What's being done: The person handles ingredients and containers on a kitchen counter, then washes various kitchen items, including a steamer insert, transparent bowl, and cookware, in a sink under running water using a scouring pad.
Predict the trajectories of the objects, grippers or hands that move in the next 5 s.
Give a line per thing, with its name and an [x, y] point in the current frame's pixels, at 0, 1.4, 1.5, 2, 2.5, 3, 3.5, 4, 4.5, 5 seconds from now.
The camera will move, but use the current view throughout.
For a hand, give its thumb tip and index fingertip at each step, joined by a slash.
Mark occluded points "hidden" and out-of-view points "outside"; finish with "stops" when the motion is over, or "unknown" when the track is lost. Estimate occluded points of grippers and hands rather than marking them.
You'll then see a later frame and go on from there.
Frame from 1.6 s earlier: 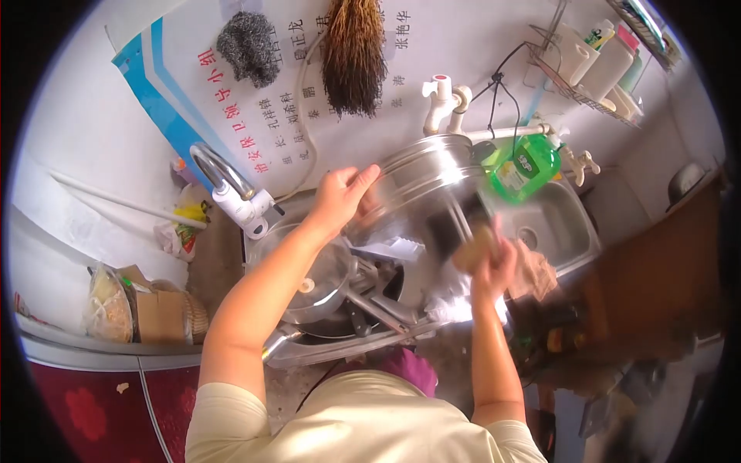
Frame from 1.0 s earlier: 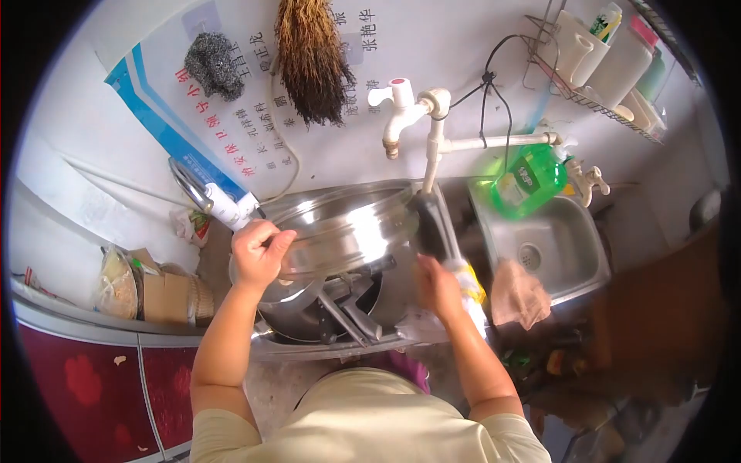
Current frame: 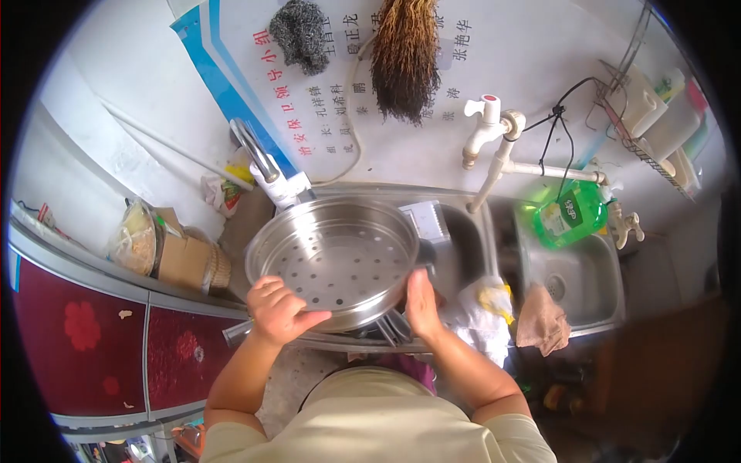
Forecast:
perforated steel steamer insert: [332, 262] [288, 261] [287, 262] [322, 258] [469, 278] [515, 264] stops
transparent chopper bowl: [323, 264] [323, 264] [323, 264] [323, 264] [323, 264] [323, 264] [314, 252] [250, 259] [228, 257] [199, 264]
left hand: [332, 314]/[295, 312] [303, 310]/[272, 318] [302, 311]/[270, 320] [333, 334]/[296, 336] [451, 356]/[437, 346] [479, 316]/[493, 295] [333, 294]/[325, 290] [271, 308]/[259, 312] [260, 310]/[246, 315] [249, 311]/[237, 318]
right hand: [419, 270]/[410, 253] [385, 280]/[381, 266] [388, 278]/[381, 266] [420, 251]/[402, 242] [536, 319]/[537, 307] [553, 311]/[574, 311] [390, 284]/[392, 262] [366, 273]/[375, 251] [338, 294]/[329, 273] [352, 265]/[338, 244]

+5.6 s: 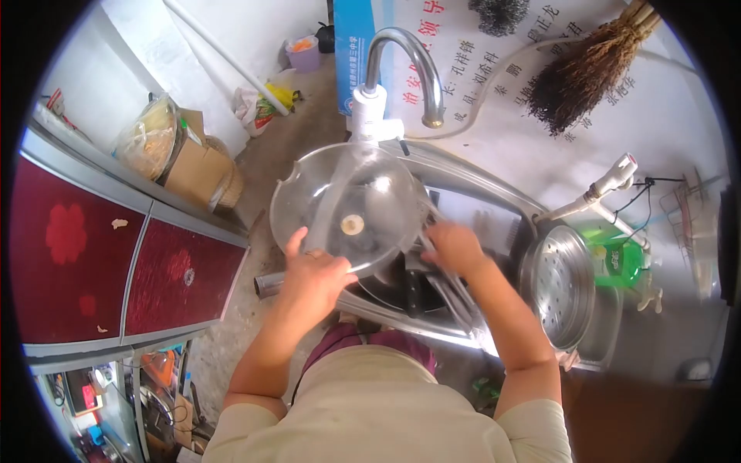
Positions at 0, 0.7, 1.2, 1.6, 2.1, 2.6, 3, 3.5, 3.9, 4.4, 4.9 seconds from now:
transparent chopper bowl: [346, 210] [394, 211] [385, 210] stops
steel wool scouring pad: hidden hidden hidden hidden hidden hidden [500, 279] [508, 252] [568, 288] [633, 312] [636, 270]
perforated metal skimmer: [391, 216] [409, 205] [426, 213] hidden hidden hidden hidden hidden hidden hidden hidden
steel-handled cooking utensil: [457, 303] hidden hidden [418, 296] [433, 269] [430, 288] [404, 318] stops
left hand: [354, 277]/[340, 279] [420, 291]/[442, 266] [439, 307]/[458, 281] [433, 287]/[435, 276] [448, 264]/[448, 249] [438, 285]/[442, 270] [407, 330]/[434, 300] [485, 247]/[469, 215] [580, 279]/[579, 263] [637, 310]/[639, 297] [642, 255]/[641, 252]
right hand: [426, 259]/[430, 238] [454, 326]/[465, 286] [464, 309]/[474, 291] [476, 290]/[472, 289] [414, 284]/[420, 270] [450, 301]/[451, 290] [519, 278]/[521, 262] [521, 268]/[526, 246] [576, 294]/[592, 278] [665, 285]/[671, 278] [647, 237]/[646, 231]

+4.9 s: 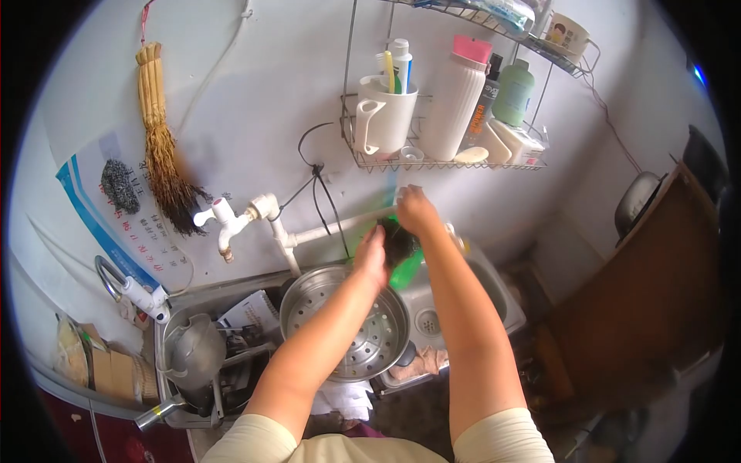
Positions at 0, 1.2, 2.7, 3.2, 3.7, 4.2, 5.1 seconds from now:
transparent chopper bowl: [193, 352] [193, 352] [198, 351] [207, 352] [202, 354] [213, 324] [219, 325]
steel wool scouring pad: [397, 241] [399, 245] [202, 354] [200, 334] [205, 333] [203, 340] [218, 337]
left hand: [382, 225]/[390, 221] [381, 230]/[388, 225] [172, 370]/[177, 368] [175, 374]/[172, 347] [168, 371]/[165, 341] [152, 360]/[154, 325] [180, 353]/[179, 327]
right hand: [400, 198]/[401, 193] [400, 204]/[405, 201] [205, 365]/[206, 357] [207, 356]/[204, 346] [208, 346]/[205, 342] [205, 348]/[200, 341] [217, 343]/[215, 340]

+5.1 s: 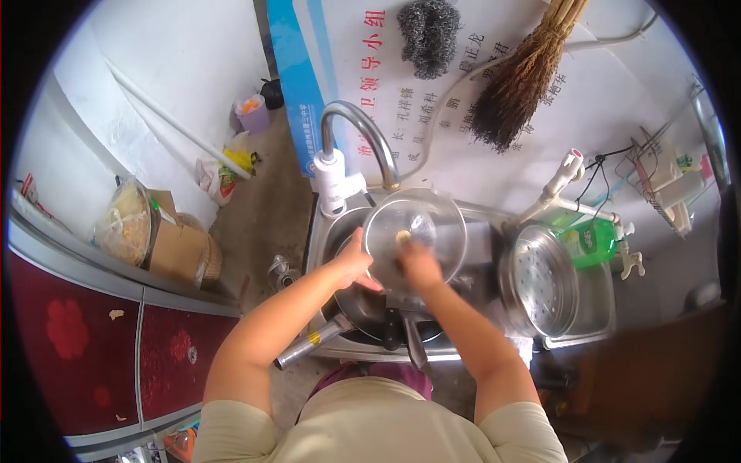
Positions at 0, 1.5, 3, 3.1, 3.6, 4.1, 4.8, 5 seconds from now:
transparent chopper bowl: [415, 241] [414, 250] [391, 256] [387, 253] [404, 254] [398, 262] [391, 264] [426, 269]
steel wool scouring pad: [409, 255] [406, 226] [433, 242] [432, 251] [471, 268] [426, 242] [406, 227] [430, 213]
left hand: [369, 265]/[364, 230] [365, 262]/[360, 219] [348, 281]/[359, 231] [343, 272]/[350, 226] [356, 258]/[363, 219] [374, 238]/[386, 216] [371, 247]/[385, 246] [400, 251]/[416, 259]
right hand: [406, 261]/[402, 256] [404, 229]/[403, 206] [444, 227]/[434, 223] [441, 237]/[428, 233] [477, 265]/[475, 251] [428, 232]/[426, 217] [398, 268]/[391, 240] [433, 208]/[421, 208]

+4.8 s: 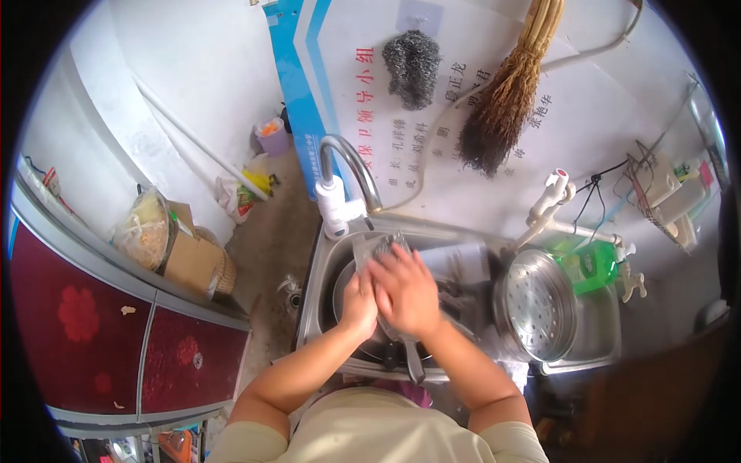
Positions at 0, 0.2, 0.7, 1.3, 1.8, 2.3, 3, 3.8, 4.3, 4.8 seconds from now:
transparent chopper bowl: [382, 284] [413, 289] [390, 285] [385, 283] [407, 287] [415, 295] [428, 300] [395, 297] [381, 301] [382, 304]
steel wool scouring pad: [391, 248] [421, 237] [415, 242] [407, 290] [443, 284] [437, 262] [450, 248] [420, 252] [395, 265] [390, 265]
left hand: [362, 266]/[377, 267] [387, 270]/[405, 279] [356, 243]/[367, 264] [342, 247]/[352, 265] [372, 253]/[379, 271] [394, 272]/[395, 284] [403, 279]/[399, 289] [363, 268]/[356, 290] [382, 282]/[369, 292] [387, 287]/[371, 295]
right hand: [383, 285]/[377, 259] [423, 232]/[413, 232] [414, 261]/[415, 237] [406, 293]/[418, 268] [455, 267]/[452, 263] [434, 267]/[435, 254] [439, 243]/[450, 252] [417, 244]/[414, 257] [392, 263]/[398, 273] [386, 252]/[393, 261]

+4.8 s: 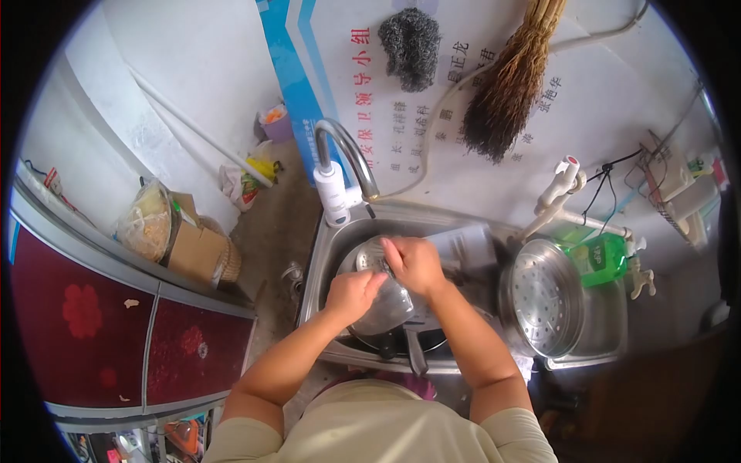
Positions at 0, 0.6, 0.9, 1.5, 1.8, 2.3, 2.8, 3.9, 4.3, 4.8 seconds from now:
transparent chopper bowl: [382, 295] [382, 290] [386, 287] [385, 295] [387, 294] [385, 293] [386, 300] [388, 310] [390, 307] [372, 278]
steel wool scouring pad: [390, 255] [400, 234] [434, 256] [431, 252] [432, 252] [438, 253] [416, 246] [408, 242] [389, 261] [387, 256]
left hand: [387, 277]/[371, 286] [376, 255]/[354, 278] [369, 252]/[354, 272] [372, 208]/[371, 217] [374, 215]/[371, 220] [369, 223]/[372, 235] [374, 230]/[388, 236] [384, 291]/[385, 281] [353, 303]/[354, 293] [341, 261]/[358, 230]
right hand: [385, 241]/[393, 251] [386, 263]/[392, 239] [429, 245]/[430, 243] [431, 240]/[432, 241] [431, 242]/[432, 243] [435, 243]/[436, 243] [418, 230]/[418, 228] [409, 220]/[412, 224] [386, 255]/[394, 251] [393, 266]/[383, 254]

